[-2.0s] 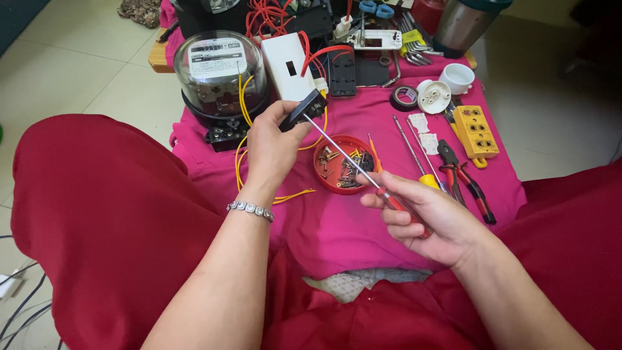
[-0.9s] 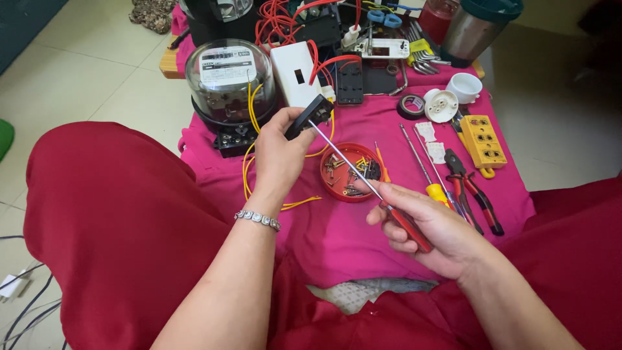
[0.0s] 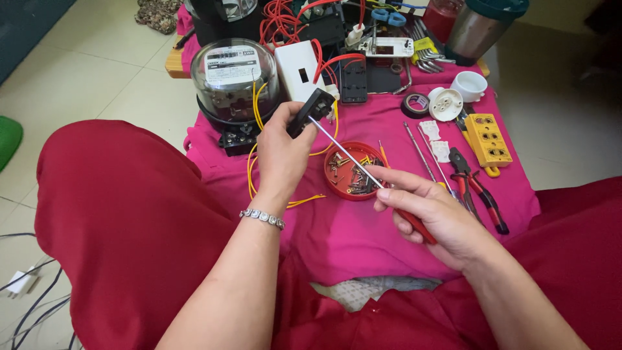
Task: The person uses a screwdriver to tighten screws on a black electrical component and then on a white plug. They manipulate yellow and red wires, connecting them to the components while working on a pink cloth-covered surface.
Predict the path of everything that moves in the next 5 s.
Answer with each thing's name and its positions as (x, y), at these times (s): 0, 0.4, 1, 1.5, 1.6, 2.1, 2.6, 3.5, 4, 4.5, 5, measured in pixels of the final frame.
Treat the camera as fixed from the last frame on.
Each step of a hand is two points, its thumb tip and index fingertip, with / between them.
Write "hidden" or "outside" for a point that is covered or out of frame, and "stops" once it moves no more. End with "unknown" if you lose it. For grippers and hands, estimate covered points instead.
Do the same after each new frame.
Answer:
black socket block: (311, 112) (308, 113) (301, 119) (320, 126) (323, 128) (336, 128) (340, 131) (469, 137) stops
long red-handled screwdriver: (372, 181) (373, 181) (394, 156) (372, 140) (375, 136) (386, 138) (389, 140) (518, 146) (517, 144) stops
left hand: (314, 129)/(311, 112) (311, 128)/(309, 113) (284, 98)/(286, 107) (307, 105)/(312, 113) (310, 107)/(316, 114) (323, 117)/(328, 123) (328, 118)/(331, 120) (327, 132)/(332, 123) stops
right hand: (383, 193)/(371, 167) (385, 189)/(369, 167) (368, 170)/(366, 168) (348, 143)/(351, 145) (352, 142)/(354, 144) (364, 143)/(364, 146) (365, 152)/(363, 146) (494, 154)/(492, 153) (496, 150)/(492, 151) (493, 152)/(495, 149) (497, 157)/(498, 152)

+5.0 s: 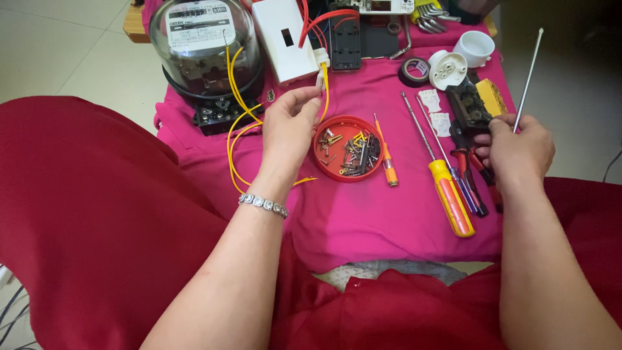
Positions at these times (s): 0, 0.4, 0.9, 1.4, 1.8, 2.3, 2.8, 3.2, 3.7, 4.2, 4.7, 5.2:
long red-handled screwdriver: (520, 107) (514, 107) (495, 108) (411, 118) (391, 120) (409, 115) (401, 99) (395, 106) (384, 100) (375, 157) (371, 177) (372, 178)
white plug with yellow wires: (322, 57) (322, 57) (322, 57) (322, 57) (322, 57) (365, 96) (363, 109) (351, 113) (341, 121) (313, 110) stops
left hand: (314, 104)/(321, 93) (313, 104)/(319, 94) (311, 119)/(312, 110) (322, 135)/(321, 130) (329, 119)/(318, 106) (331, 102)/(341, 90) (282, 106)/(283, 78) (347, 127)/(346, 140) (336, 132)/(342, 114) (315, 124)/(310, 115) stops
right hand: (499, 127)/(499, 122) (495, 128)/(491, 122) (474, 123)/(486, 114) (411, 131)/(410, 108) (387, 128)/(390, 117) (407, 88)/(389, 111) (370, 105)/(375, 92) (365, 105)/(369, 101) (349, 117)/(357, 105) (376, 173)/(373, 140) (376, 191)/(370, 167) (376, 188)/(369, 166)

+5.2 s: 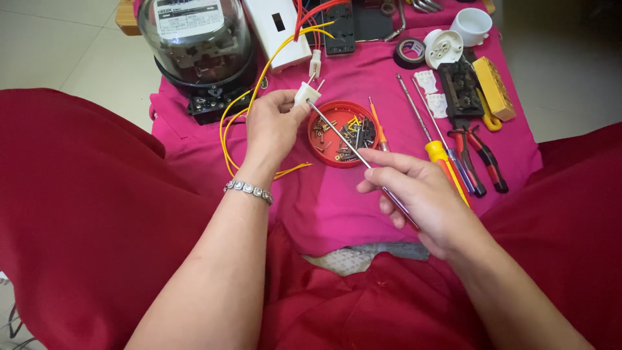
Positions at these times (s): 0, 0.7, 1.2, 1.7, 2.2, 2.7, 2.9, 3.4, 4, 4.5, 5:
long red-handled screwdriver: (365, 164) (372, 168) (370, 165) (374, 158) (364, 178) (372, 178) (367, 183) (372, 182) (377, 172) (377, 171) (383, 167)
white plug with yellow wires: (307, 95) (312, 98) (313, 94) (311, 94) (318, 95) (323, 98) (325, 99) (327, 100) (328, 102) stops
left hand: (307, 111)/(304, 99) (307, 112)/(307, 99) (310, 110)/(311, 98) (307, 107)/(308, 96) (315, 109)/(316, 96) (320, 113)/(320, 100) (322, 114)/(324, 102) (323, 116)/(324, 103) (323, 118)/(327, 105) (321, 120)/(326, 106) (324, 120)/(330, 109)
right hand: (369, 173)/(363, 152) (372, 164)/(364, 151) (375, 171)/(369, 155) (380, 166)/(370, 166) (362, 186)/(360, 179) (358, 166)/(356, 173) (358, 165)/(353, 169) (355, 161)/(355, 157) (364, 156)/(363, 153) (369, 152)/(360, 154) (368, 157)/(368, 152)

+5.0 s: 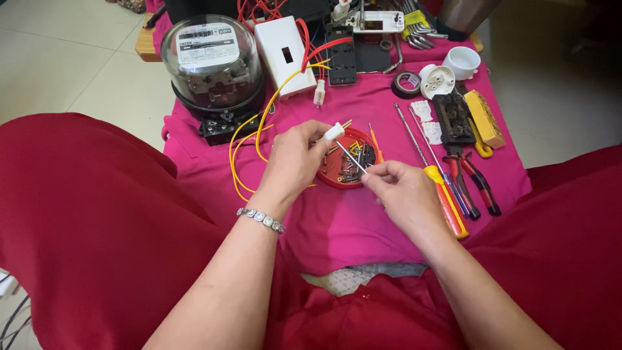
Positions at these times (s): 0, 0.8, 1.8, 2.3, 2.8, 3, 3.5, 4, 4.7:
long red-handled screwdriver: (383, 191) (376, 183) (386, 189) (411, 185) (399, 182) (398, 183) (398, 184) (401, 185) (409, 180)
white plug with yellow wires: (333, 132) (318, 123) (314, 112) (315, 123) (316, 126) (316, 125) (316, 125) (320, 129) (326, 132)
left hand: (327, 145)/(333, 135) (323, 126)/(313, 128) (315, 107)/(315, 117) (310, 133)/(315, 126) (315, 138)/(312, 128) (316, 139)/(312, 129) (316, 138)/(312, 128) (321, 144)/(319, 130) (327, 145)/(326, 126)
right hand: (368, 180)/(368, 176) (358, 180)/(357, 171) (369, 207)/(364, 190) (417, 200)/(404, 180) (406, 200)/(396, 176) (405, 200)/(395, 177) (403, 200)/(401, 177) (413, 185)/(399, 184) (412, 195)/(410, 179)

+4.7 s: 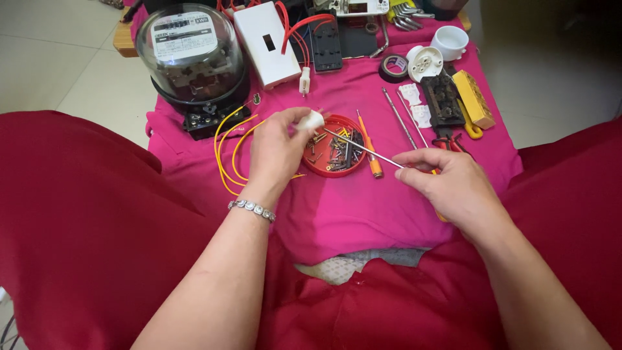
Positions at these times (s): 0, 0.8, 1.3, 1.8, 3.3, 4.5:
long red-handled screwdriver: (397, 165) (386, 166) (382, 168) (384, 162) (395, 163) (352, 131)
white plug with yellow wires: (311, 122) (297, 110) (298, 109) (298, 110) (296, 110) (319, 106)
left hand: (313, 134)/(311, 115) (291, 115)/(293, 111) (291, 114)/(293, 110) (292, 115)/(294, 111) (286, 115)/(293, 111) (319, 113)/(311, 101)
right hand: (400, 180)/(398, 164) (395, 174)/(390, 162) (392, 176)/(385, 164) (395, 175)/(390, 158) (403, 173)/(399, 162) (352, 128)/(346, 138)

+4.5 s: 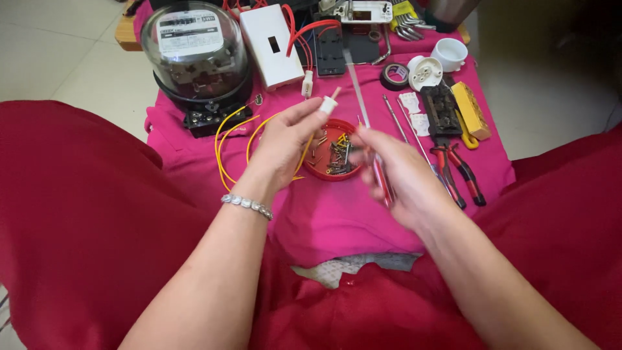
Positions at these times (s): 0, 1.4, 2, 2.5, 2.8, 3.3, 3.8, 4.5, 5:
long red-handled screwdriver: (370, 134) (397, 138) (385, 122) stops
white plug with yellow wires: (328, 107) (318, 112) (349, 123) (324, 117) (323, 115) (316, 112) (322, 113) (334, 123) (330, 126)
small orange tester screwdriver: (361, 124) (361, 124) (361, 124) (361, 124) (377, 145) (358, 133) (352, 140) (353, 144) (369, 137)
left hand: (328, 114)/(319, 101) (310, 112)/(315, 114) (350, 130)/(343, 118) (311, 109)/(326, 118) (323, 114)/(323, 117) (313, 117)/(311, 115) (321, 122)/(319, 118) (330, 133)/(331, 126) (329, 134)/(329, 132)
right hand: (361, 130)/(354, 140) (399, 146)/(402, 123) (352, 122)/(353, 118) (375, 145)/(383, 139) (385, 160)/(380, 141) (367, 144)/(351, 126) (357, 144)/(344, 134) (357, 146)/(350, 140) (378, 141)/(368, 136)

